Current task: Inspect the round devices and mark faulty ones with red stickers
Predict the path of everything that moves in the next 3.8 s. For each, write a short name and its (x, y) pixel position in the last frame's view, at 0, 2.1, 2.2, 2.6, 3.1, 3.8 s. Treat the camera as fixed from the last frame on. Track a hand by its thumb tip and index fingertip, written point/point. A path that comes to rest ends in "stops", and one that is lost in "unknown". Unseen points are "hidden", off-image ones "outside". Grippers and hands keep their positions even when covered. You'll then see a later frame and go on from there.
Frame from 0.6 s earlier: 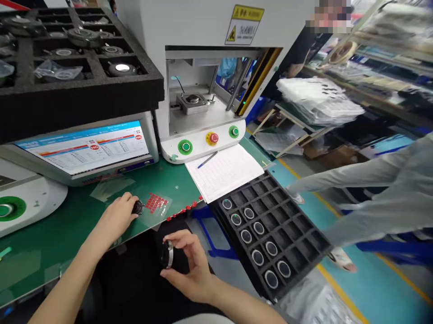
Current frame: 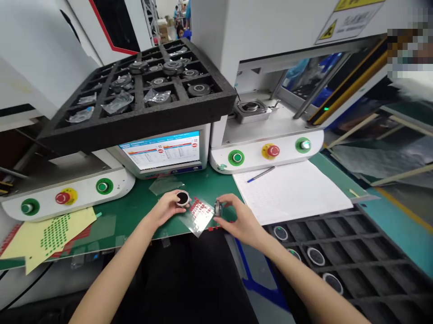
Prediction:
round black and silver watch device: (219, 209) (206, 198) (206, 198) (206, 198) (206, 198) (203, 201)
round black and silver watch device: (183, 199) (181, 207) (181, 207) (181, 207) (183, 207) (63, 181)
round black and silver watch device: hidden hidden (78, 190) (141, 212) stops
round black and silver watch device: (250, 107) hidden (256, 152) (227, 198) hidden hidden

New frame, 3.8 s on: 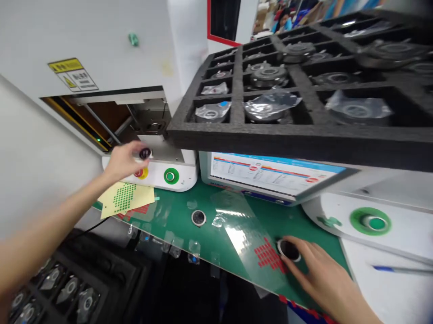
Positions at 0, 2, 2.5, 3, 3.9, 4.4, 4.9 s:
round black and silver watch device: (289, 250) hidden hidden outside outside outside hidden
round black and silver watch device: (145, 154) hidden hidden hidden (142, 126) (142, 126) hidden
round black and silver watch device: (198, 218) (198, 218) (198, 218) (198, 218) (202, 225) (204, 230) outside
clear sheet of red stickers: (262, 257) (262, 257) (262, 257) (262, 257) (262, 257) (269, 278) outside

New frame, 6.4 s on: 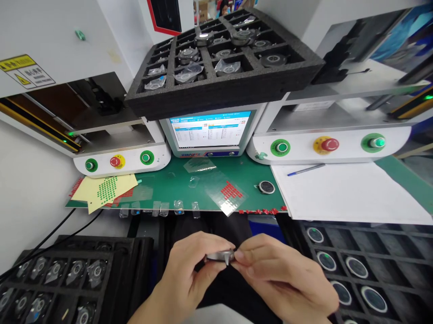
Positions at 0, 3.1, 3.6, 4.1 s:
round black and silver watch device: (221, 257) (132, 49) hidden hidden
left hand: (222, 262)/(236, 254) (144, 54)/(149, 64) (153, 26)/(147, 43) unknown

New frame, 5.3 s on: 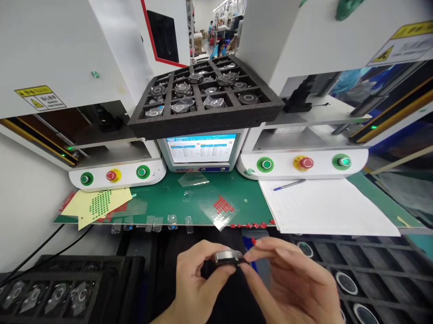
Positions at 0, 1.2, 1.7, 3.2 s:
round black and silver watch device: (227, 258) (222, 262) stops
small red sticker: (254, 241) hidden (238, 251) (237, 250)
left hand: (231, 262)/(233, 258) (227, 266)/(228, 264) (228, 271)/(229, 267) (226, 270)/(226, 259)

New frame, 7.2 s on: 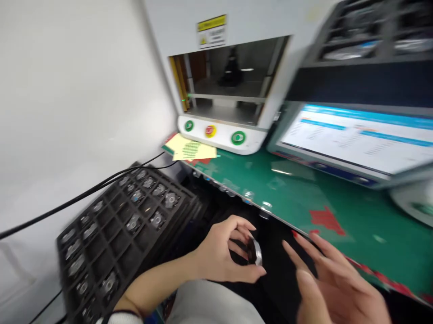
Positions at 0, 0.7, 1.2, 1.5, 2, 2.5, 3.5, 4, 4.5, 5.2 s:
round black and silver watch device: (254, 252) (347, 292) (326, 279) (317, 266) (319, 265) (317, 262) (323, 263) (302, 245) (319, 264) (328, 269)
small red sticker: (315, 233) (408, 248) outside (338, 241) (337, 240) (333, 241) (322, 218) (309, 221) (320, 229) (342, 242)
small red sticker: (294, 233) (365, 247) (353, 271) (345, 288) (341, 281) (331, 278) (323, 259) hidden hidden hidden
left hand: (264, 282)/(254, 233) (340, 312)/(380, 291) outside/(343, 262) (320, 305)/(334, 248) (320, 295)/(338, 252) (316, 286)/(338, 255) (312, 265)/(337, 255) (321, 248)/(310, 264) (325, 272)/(349, 287) (329, 281)/(350, 290)
right hand: (307, 267)/(328, 266) (387, 273)/(427, 280) (364, 279)/outside (341, 285)/(384, 283) (341, 274)/(369, 266) (329, 275)/(368, 265) (343, 261)/(340, 234) (330, 252)/(328, 240) (332, 261)/(342, 249) (348, 265)/(372, 265)

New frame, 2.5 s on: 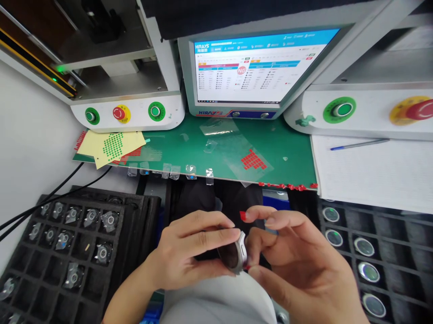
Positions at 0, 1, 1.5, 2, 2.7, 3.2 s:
round black and silver watch device: (234, 252) (237, 254) (223, 233) (238, 249) (245, 251) (248, 267)
small red sticker: (243, 216) (230, 194) (223, 200) (231, 207) (248, 216) (276, 211)
small red sticker: (246, 268) (237, 249) hidden hidden hidden (242, 242)
left hand: (240, 280)/(246, 236) (226, 270)/(248, 232) (234, 233)/(236, 244) (244, 254)/(264, 257) (250, 259)/(266, 256) (241, 238)/(257, 262)
right hand: (246, 260)/(269, 233) (250, 244)/(249, 199) (244, 228)/(242, 210) (246, 240)/(251, 220) (257, 239)/(272, 232) (270, 278)/(332, 258)

